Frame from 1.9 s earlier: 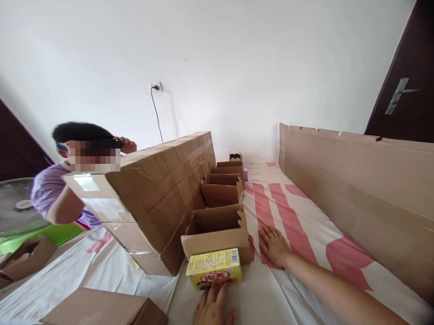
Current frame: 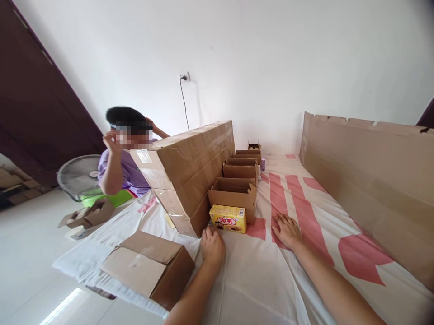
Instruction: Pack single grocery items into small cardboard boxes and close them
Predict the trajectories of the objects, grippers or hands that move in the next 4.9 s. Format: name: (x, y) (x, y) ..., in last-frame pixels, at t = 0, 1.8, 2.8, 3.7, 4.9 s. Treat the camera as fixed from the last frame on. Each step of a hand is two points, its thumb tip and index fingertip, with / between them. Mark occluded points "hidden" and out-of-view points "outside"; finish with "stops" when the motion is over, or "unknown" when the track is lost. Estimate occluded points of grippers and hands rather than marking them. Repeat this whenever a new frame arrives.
small taped cardboard box: (149, 267) hidden (246, 297) (263, 300) (259, 301)
green utility knife: hidden hidden (344, 315) (308, 261) (281, 291)
right hand: (274, 226)/(274, 216) (275, 226)/(275, 216) (328, 311)/(318, 291) (318, 271)/(299, 248) (300, 307)/(260, 280)

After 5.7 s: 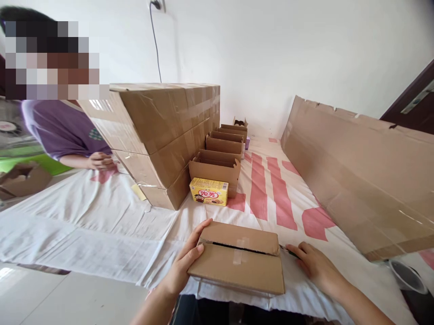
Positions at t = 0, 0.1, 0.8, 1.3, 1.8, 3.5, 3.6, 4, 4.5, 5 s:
green utility knife: (293, 255) (293, 258) (308, 269) stops
right hand: (299, 256)/(287, 247) (298, 259)/(287, 251) (242, 266)/(239, 261) (255, 243)/(248, 250) (242, 253)/(239, 266) (261, 248)/(256, 245) (257, 250)/(250, 244) (250, 253)/(243, 251) (244, 243)/(240, 249) (290, 257)/(291, 264)

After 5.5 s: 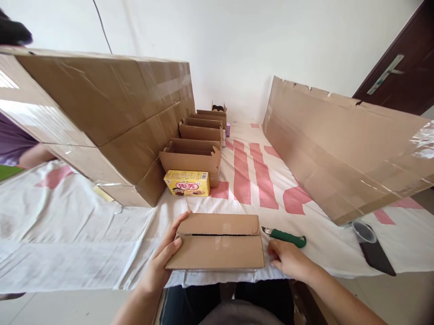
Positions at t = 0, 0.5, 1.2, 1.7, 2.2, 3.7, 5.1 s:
small taped cardboard box: (217, 242) (221, 243) (218, 251) (222, 258) (226, 258) (222, 259) (215, 260)
blue snack bag: hidden hidden (216, 270) (216, 270) (216, 270) hidden (232, 170)
left hand: (180, 234)/(185, 214) (176, 235)/(184, 214) (180, 272)/(184, 258) (185, 287)/(204, 270) (183, 286)/(191, 279) unknown
right hand: (277, 263)/(270, 259) (271, 240)/(267, 239) (259, 269)/(244, 257) (261, 289)/(246, 261) (280, 283)/(267, 260) (263, 308)/(262, 272) (256, 150)/(249, 149)

